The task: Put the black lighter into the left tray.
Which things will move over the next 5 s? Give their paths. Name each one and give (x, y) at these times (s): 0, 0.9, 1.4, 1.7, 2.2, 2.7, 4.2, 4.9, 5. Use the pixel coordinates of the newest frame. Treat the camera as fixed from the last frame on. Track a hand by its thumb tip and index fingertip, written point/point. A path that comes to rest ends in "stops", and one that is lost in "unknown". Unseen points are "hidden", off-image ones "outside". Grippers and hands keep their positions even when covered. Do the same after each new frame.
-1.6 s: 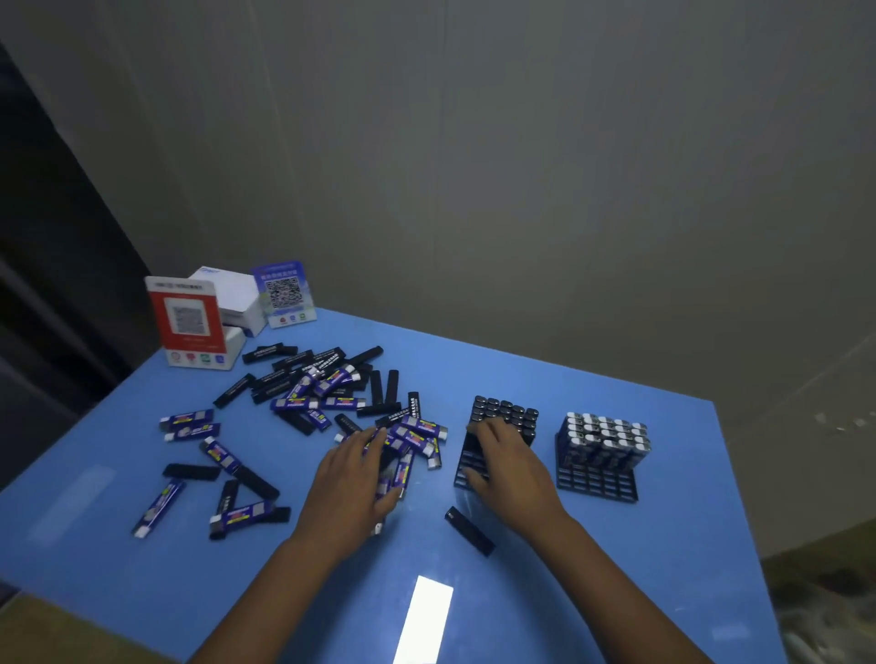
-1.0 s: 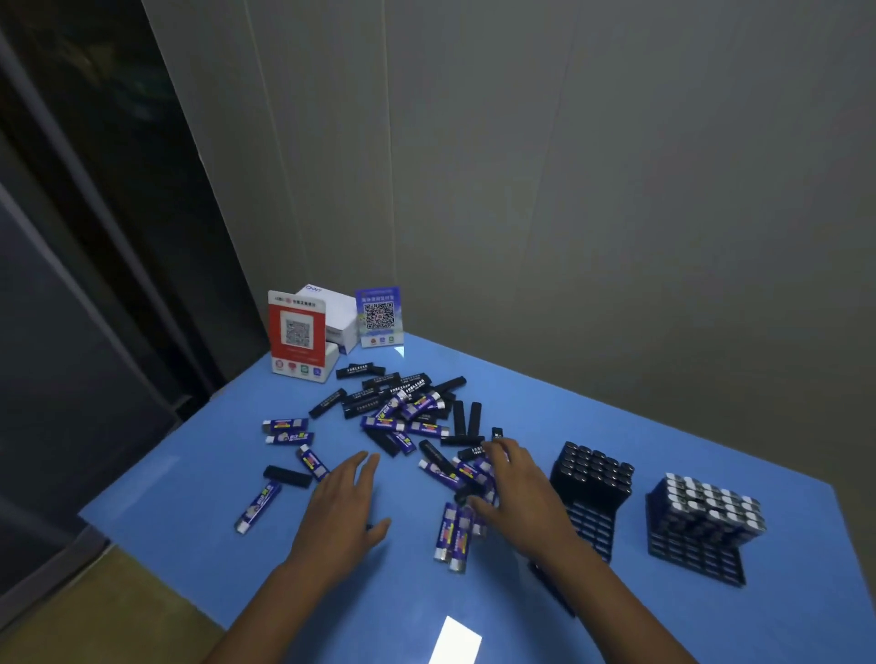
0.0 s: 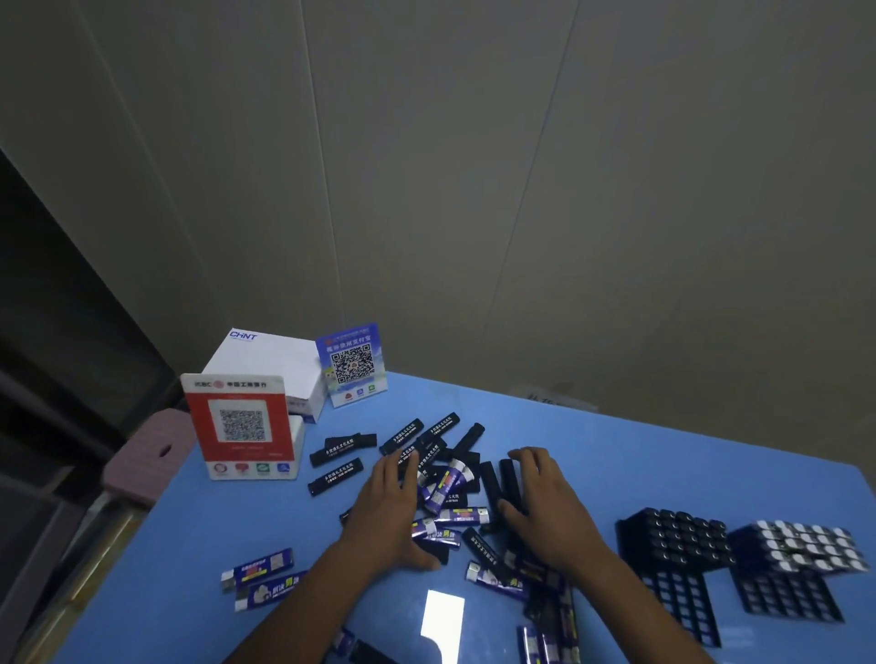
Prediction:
bunch of black and purple lighters: hidden (435, 483) (441, 489) (442, 504) (505, 528) outside (681, 626) (668, 608) (665, 607)
black lighter: hidden hidden hidden hidden hidden (779, 654) (796, 601) (747, 587) (742, 584)
purple lighter with white cap: hidden hidden hidden hidden (503, 547) outside (683, 640) (669, 623) (666, 621)
left hand: (444, 560)/(413, 446) (438, 528)/(426, 442) (434, 518)/(431, 471) (437, 533)/(430, 492) (513, 572)/(500, 517) outside/(739, 642) outside/(683, 572) (689, 641)/(668, 551) (686, 638)/(665, 550)
right hand: (499, 496)/(508, 455) (517, 488)/(527, 445) (526, 501)/(533, 458) (544, 522)/(551, 476) (614, 579)/(619, 527) outside/(818, 652) (789, 627)/(786, 564) (742, 585)/(748, 580) (738, 586)/(743, 581)

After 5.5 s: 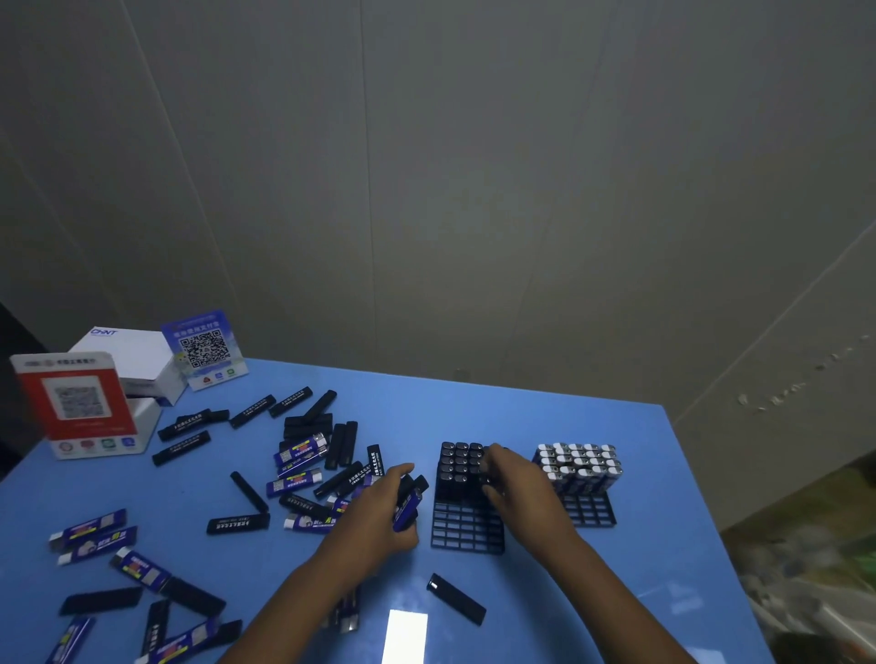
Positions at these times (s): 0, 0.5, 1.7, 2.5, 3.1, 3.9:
bunch of black and purple lighters: (409, 500) (409, 500) (495, 546) (458, 535) (427, 534) (440, 526)
black lighter: hidden hidden (550, 512) (529, 511) (505, 492) (501, 490)
purple lighter with white cap: (407, 511) (407, 510) (494, 553) (458, 540) (428, 540) (440, 531)
left hand: (419, 522)/(418, 459) (421, 520)/(419, 458) (515, 566)/(500, 495) (477, 548)/(465, 478) (446, 554)/(434, 483) (458, 544)/(450, 475)
right hand: (491, 489)/(488, 478) (480, 486)/(479, 482) (579, 497)/(566, 491) (534, 518)/(523, 482) (505, 497)/(500, 485) (506, 497)/(494, 487)

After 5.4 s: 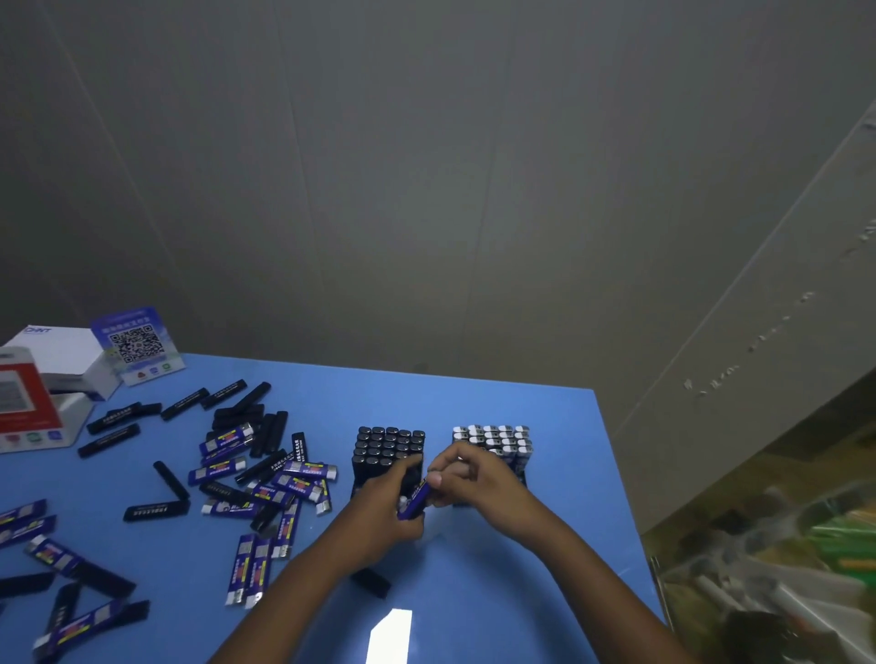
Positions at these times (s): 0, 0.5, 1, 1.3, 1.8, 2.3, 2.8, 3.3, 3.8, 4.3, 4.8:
bunch of black and purple lighters: (409, 490) (482, 503) (487, 514) (468, 501) (440, 489) (433, 489) (430, 493) (435, 491) (476, 493) (505, 507) (518, 500)
purple lighter with white cap: (418, 500) (500, 502) (549, 483) (524, 459) (498, 453) (486, 461) (481, 465) (485, 461) hidden hidden hidden
black lighter: hidden hidden hidden hidden hidden hidden hidden hidden (479, 479) (504, 493) (518, 485)
left hand: (423, 516)/(426, 458) (506, 524)/(498, 467) (506, 526)/(497, 470) (482, 517)/(482, 462) (456, 505)/(446, 453) (445, 506)/(440, 455) (442, 508)/(438, 457) (449, 508)/(444, 457) (491, 508)/(496, 460) (517, 520)/(528, 467) (529, 514)/(540, 463)
right hand: (429, 472)/(434, 474) (520, 467)/(522, 475) (553, 451)/(549, 454) (537, 464)/(552, 467) (505, 470)/(493, 414) (493, 459)/(499, 452) (490, 467)/(491, 462) (494, 461)/(496, 464) (497, 478)/(492, 468) (510, 486)/(511, 481) (525, 478)/(526, 474)

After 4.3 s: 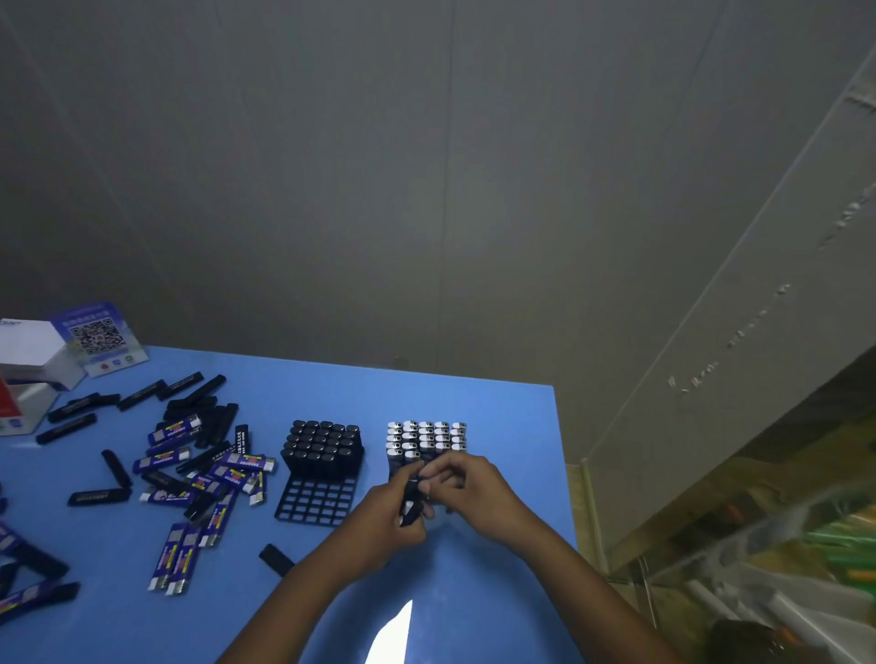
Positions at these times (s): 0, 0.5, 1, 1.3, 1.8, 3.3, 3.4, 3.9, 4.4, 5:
bunch of black and purple lighters: (411, 505) (423, 498) (402, 482) (385, 485) (365, 497) (229, 495) (231, 490) (295, 483) (377, 493) (367, 497)
black lighter: (413, 490) (427, 483) (437, 465) (450, 451) (429, 470) (341, 463) (338, 462) hidden hidden hidden
black lighter: hidden hidden hidden hidden hidden hidden hidden (304, 469) (382, 477) (440, 442)
left hand: (424, 518)/(438, 465) (434, 512)/(451, 461) (414, 493)/(423, 442) (403, 495)/(405, 444) (382, 507)/(381, 453) (242, 504)/(258, 455) (246, 500)/(260, 450) (320, 491)/(325, 440) (417, 529)/(407, 454) (410, 528)/(395, 462)
right hand: (421, 483)/(424, 479) (435, 476)/(439, 472) (459, 447)/(463, 448) (457, 464)/(453, 433) (430, 469)/(434, 445) (342, 469)/(340, 466) (338, 468)/(338, 464) (311, 467)/(315, 466) (385, 493)/(390, 479) (458, 461)/(461, 455)

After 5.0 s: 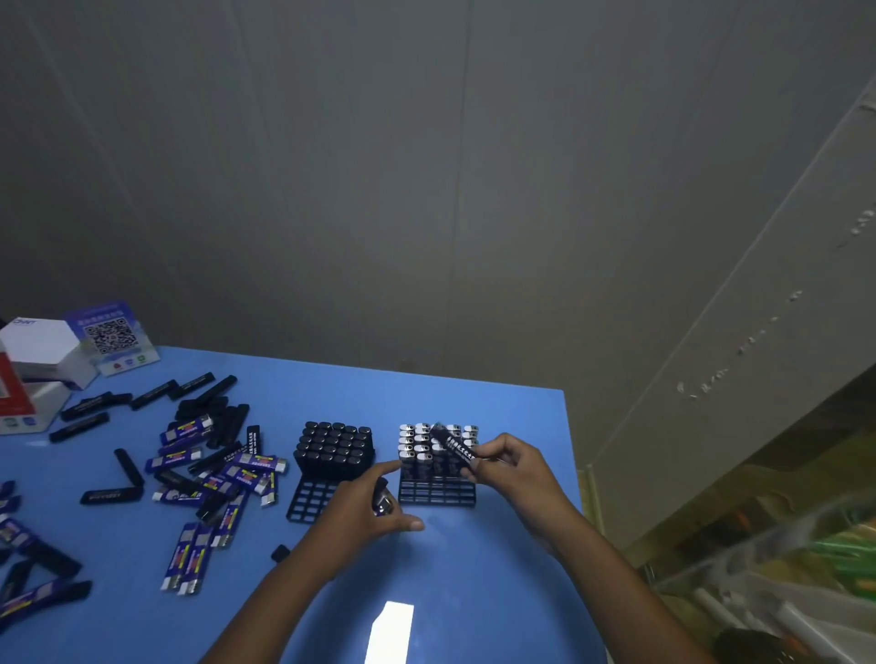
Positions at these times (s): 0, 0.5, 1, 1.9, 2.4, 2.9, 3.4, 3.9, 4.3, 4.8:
bunch of black and purple lighters: (382, 498) (382, 473) (377, 479) (352, 494) (256, 505) (204, 501) (198, 500) (287, 491) (367, 494) hidden
black lighter: (454, 445) (442, 445) (442, 457) (413, 468) (334, 465) (298, 471) (294, 467) hidden hidden hidden
black lighter: hidden hidden hidden hidden hidden hidden hidden hidden (369, 484) (426, 466)
left hand: (426, 530)/(409, 464) (422, 495)/(408, 438) (416, 502)/(405, 448) (389, 513)/(374, 460) (295, 519)/(284, 469) (238, 514)/(239, 464) (231, 510)/(232, 457) (312, 515)/(315, 452) (401, 523)/(397, 450) (440, 522)/(423, 457)
right hand: (472, 464)/(475, 458) (446, 472)/(443, 400) (444, 464)/(448, 451) (426, 474)/(418, 459) (337, 473)/(334, 461) (303, 473)/(300, 471) (296, 468)/(293, 458) (293, 472)/(296, 470) (364, 489)/(370, 477) (444, 453)/(452, 453)

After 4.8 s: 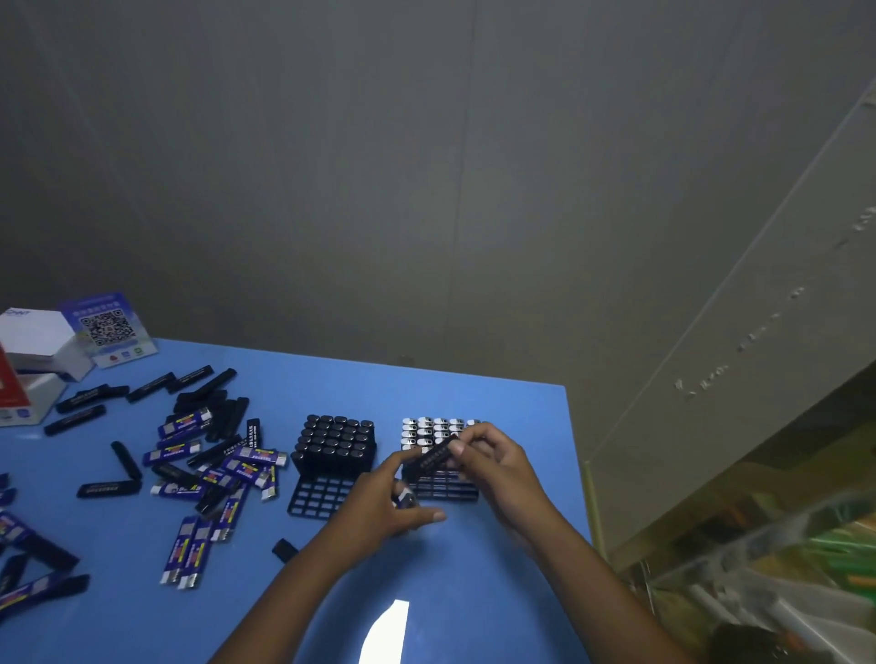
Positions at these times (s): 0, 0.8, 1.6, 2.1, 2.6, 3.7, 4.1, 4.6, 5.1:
black lighter: (431, 459) (413, 447) (332, 460) (324, 464) (313, 461) hidden hidden hidden hidden
purple lighter with white cap: (404, 498) (359, 500) (270, 499) (229, 498) (217, 493) (296, 492) (375, 504) (420, 509) (460, 461)
left hand: (445, 515)/(428, 450) (400, 510)/(384, 449) (307, 510)/(304, 451) (264, 508)/(267, 452) (251, 500)/(256, 448) (330, 522)/(336, 450) (413, 540)/(412, 463) (455, 548)/(448, 481) (433, 516)/(418, 462)
right hand: (450, 446)/(457, 446) (419, 469)/(425, 440) (328, 465)/(331, 451) (315, 464)/(310, 451) (316, 467)/(311, 458) (316, 477)/(321, 472) (374, 506)/(380, 492) (437, 511)/(433, 494) (474, 457)/(462, 445)

